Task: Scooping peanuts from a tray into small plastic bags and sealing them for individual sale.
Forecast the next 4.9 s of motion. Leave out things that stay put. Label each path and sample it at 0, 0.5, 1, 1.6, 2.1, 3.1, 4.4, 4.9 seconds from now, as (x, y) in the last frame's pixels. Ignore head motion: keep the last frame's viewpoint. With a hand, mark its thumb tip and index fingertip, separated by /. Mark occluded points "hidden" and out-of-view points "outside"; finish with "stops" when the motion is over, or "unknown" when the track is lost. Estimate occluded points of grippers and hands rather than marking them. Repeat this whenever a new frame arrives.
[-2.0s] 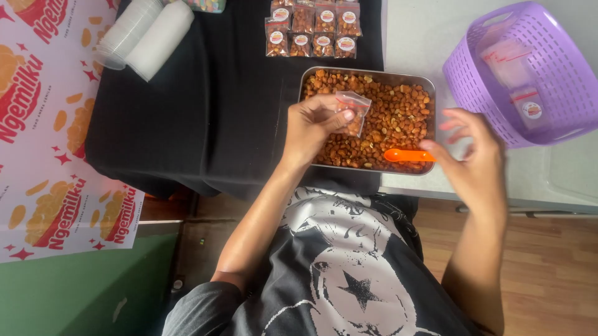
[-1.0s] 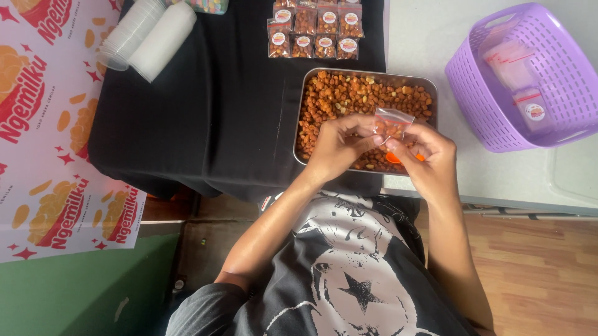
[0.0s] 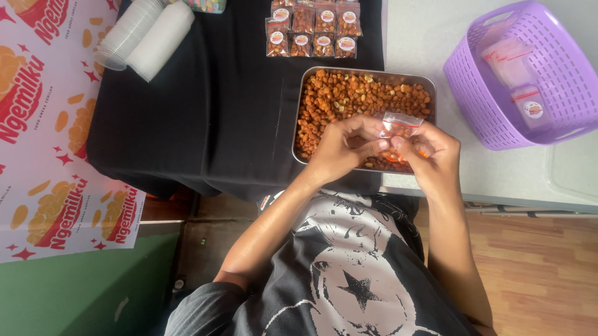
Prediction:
small zip bag of peanuts with round label: (399, 131) (394, 131) (389, 142) (388, 152) (390, 152) (413, 125) (307, 34) (308, 35)
left hand: (393, 147)/(390, 129) (393, 147)/(392, 129) (381, 131)/(381, 127) (389, 143)/(388, 146) (386, 141)/(387, 143) (412, 160)/(402, 136) (283, 37)/(290, 19) (303, 48)/(302, 30)
right hand: (389, 136)/(393, 132) (392, 131)/(393, 130) (388, 140)/(390, 126) (394, 143)/(391, 145) (404, 146)/(403, 148) (411, 138)/(413, 133) (420, 137)/(424, 130) (420, 137)/(424, 130)

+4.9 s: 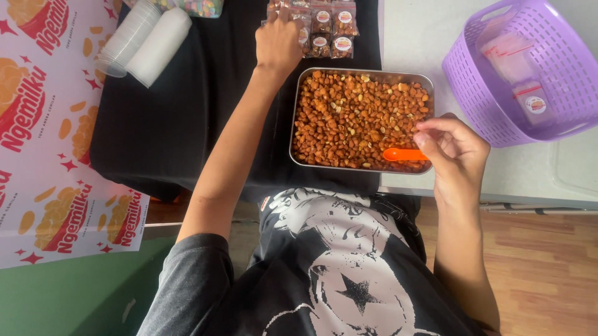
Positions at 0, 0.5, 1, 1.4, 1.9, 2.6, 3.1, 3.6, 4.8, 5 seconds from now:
clear zip bag with red strip and round label: (534, 103) (534, 103) (531, 97) (536, 101) (491, 112) (371, 141) (371, 146) (369, 149) (369, 154) (376, 155)
left hand: (300, 47)/(298, 29) (299, 49)/(299, 34) (239, 110)/(236, 100) (253, 108)/(252, 99) (269, 107)/(265, 102) (374, 131)/(378, 122) (384, 155)/(370, 142) (392, 162)/(390, 144) (385, 181)/(396, 131) (380, 175)/(395, 127)
right hand: (416, 134)/(420, 126) (483, 110)/(487, 101) (518, 116)/(541, 111) (544, 100)/(559, 99) (564, 77)/(564, 78) (373, 155)/(379, 140) (383, 150)/(379, 143) (380, 151)/(382, 154) (389, 147)/(382, 150) (390, 152)/(384, 159)

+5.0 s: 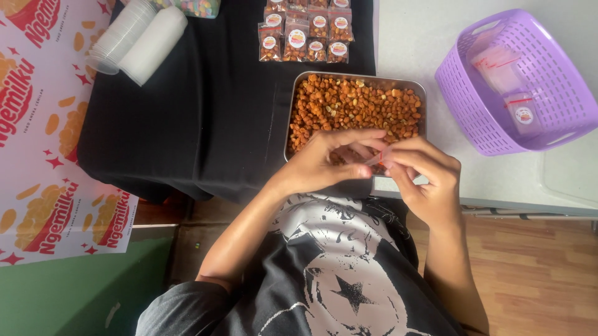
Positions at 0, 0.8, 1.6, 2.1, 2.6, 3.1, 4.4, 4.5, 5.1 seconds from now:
clear zip bag with red strip and round label: (374, 160) (362, 155) (333, 122) (330, 121) (327, 119) (328, 119) (308, 113) stops
orange plastic spoon: (407, 157) (407, 157) (407, 157) (386, 154) (414, 147) (379, 152) (378, 126) (389, 119) (364, 118)
left hand: (375, 180)/(390, 133) (375, 175)/(387, 137) (343, 144)/(341, 108) (340, 138)/(340, 106) (334, 136)/(336, 106) (336, 137)/(338, 107) (316, 130)/(314, 101) stops
right hand: (384, 157)/(379, 164) (369, 177)/(375, 173) (427, 158)/(432, 151) (402, 155)/(394, 154) (434, 148)/(426, 145) (375, 160)/(375, 153) (391, 137)/(383, 126) (403, 130)/(397, 118) (372, 118)/(371, 123)

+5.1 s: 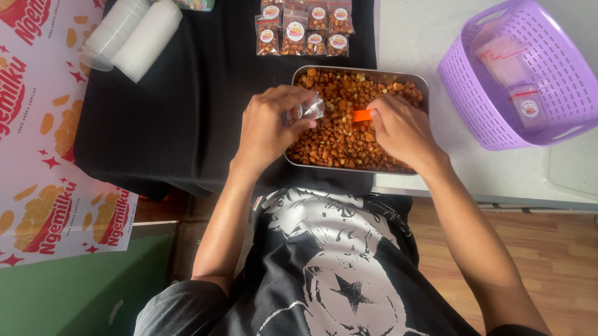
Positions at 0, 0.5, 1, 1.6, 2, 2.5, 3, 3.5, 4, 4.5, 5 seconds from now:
clear zip bag with red strip and round label: (306, 108) (310, 111) (328, 127) (351, 143) (342, 136) (320, 115) (302, 107) (307, 108) (310, 105) (312, 108) (320, 117)
orange plastic spoon: (365, 115) (369, 116) (389, 129) (375, 140) (377, 133) (373, 139) (350, 153) (370, 139) (354, 126) (355, 125) (373, 126)
left hand: (314, 125)/(313, 97) (317, 128)/(315, 99) (334, 146)/(338, 113) (362, 160)/(370, 130) (353, 153)/(361, 120) (326, 134)/(329, 103) (297, 102)/(316, 87) (316, 122)/(316, 87) (322, 126)/(317, 89) (323, 125)/(318, 90) (329, 138)/(330, 102)
right hand: (373, 113)/(372, 118) (378, 119)/(373, 112) (396, 135)/(394, 126) (374, 141)/(372, 137) (390, 134)/(385, 131) (376, 144)/(376, 127) (356, 153)/(357, 154) (367, 145)/(368, 135) (348, 132)/(349, 121) (363, 135)/(357, 120) (382, 136)/(375, 121)

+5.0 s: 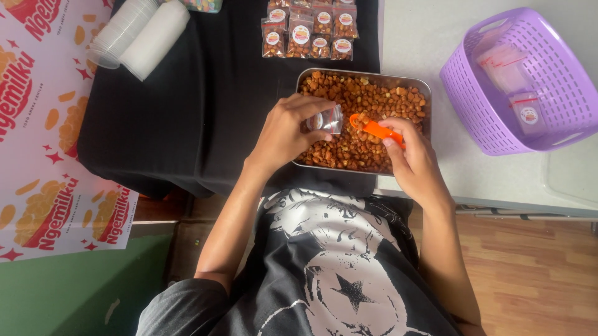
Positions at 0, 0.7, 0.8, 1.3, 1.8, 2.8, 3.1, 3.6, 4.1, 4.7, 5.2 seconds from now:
clear zip bag with red strip and round label: (325, 119) (340, 131) (341, 132) (345, 134) (352, 153) (333, 111) (328, 110) (326, 96) (327, 100) (315, 105) (324, 93)
orange plastic spoon: (377, 129) (370, 140) (367, 141) (365, 136) (366, 153) (411, 125) (393, 131) (373, 142) stops
left hand: (333, 140)/(335, 105) (344, 150)/(349, 115) (345, 151)/(352, 117) (352, 148)/(357, 118) (354, 164)/(367, 143) (340, 128)/(346, 107) (336, 121)/(341, 99) (335, 112)/(334, 101) (338, 120)/(330, 95) (330, 115)/(325, 82) (334, 110)/(328, 90)
right hand: (385, 139)/(379, 124) (375, 145)/(368, 129) (372, 147)/(366, 131) (377, 138)/(372, 141) (385, 145)/(375, 156) (427, 129)/(430, 128) (401, 133)/(402, 126) (383, 144)/(373, 140) (380, 145)/(378, 137) stops

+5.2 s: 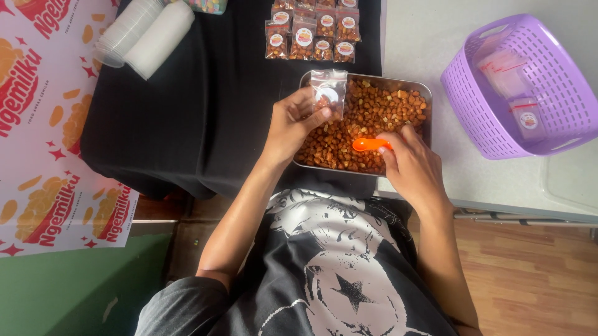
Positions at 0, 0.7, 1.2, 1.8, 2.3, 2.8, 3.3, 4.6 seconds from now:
clear zip bag with red strip and round label: (327, 94) (319, 99) (319, 100) (308, 95) (289, 94) (290, 97) (293, 99) (326, 122)
orange plastic spoon: (377, 144) (378, 144) (378, 144) (383, 140) (390, 103) (353, 109) (348, 110) (358, 111)
left hand: (337, 111)/(331, 92) (337, 112)/(334, 97) (337, 119)/(328, 88) (313, 92)/(321, 92) (318, 103)/(300, 85) (312, 100)/(304, 95) (314, 102)/(306, 97) (344, 138)/(335, 120)
right hand: (381, 149)/(378, 142) (381, 149)/(379, 142) (384, 149)/(379, 143) (390, 145)/(387, 139) (398, 108)/(399, 102) (358, 110)/(359, 109) (356, 111)/(355, 109) (367, 114)/(361, 108)

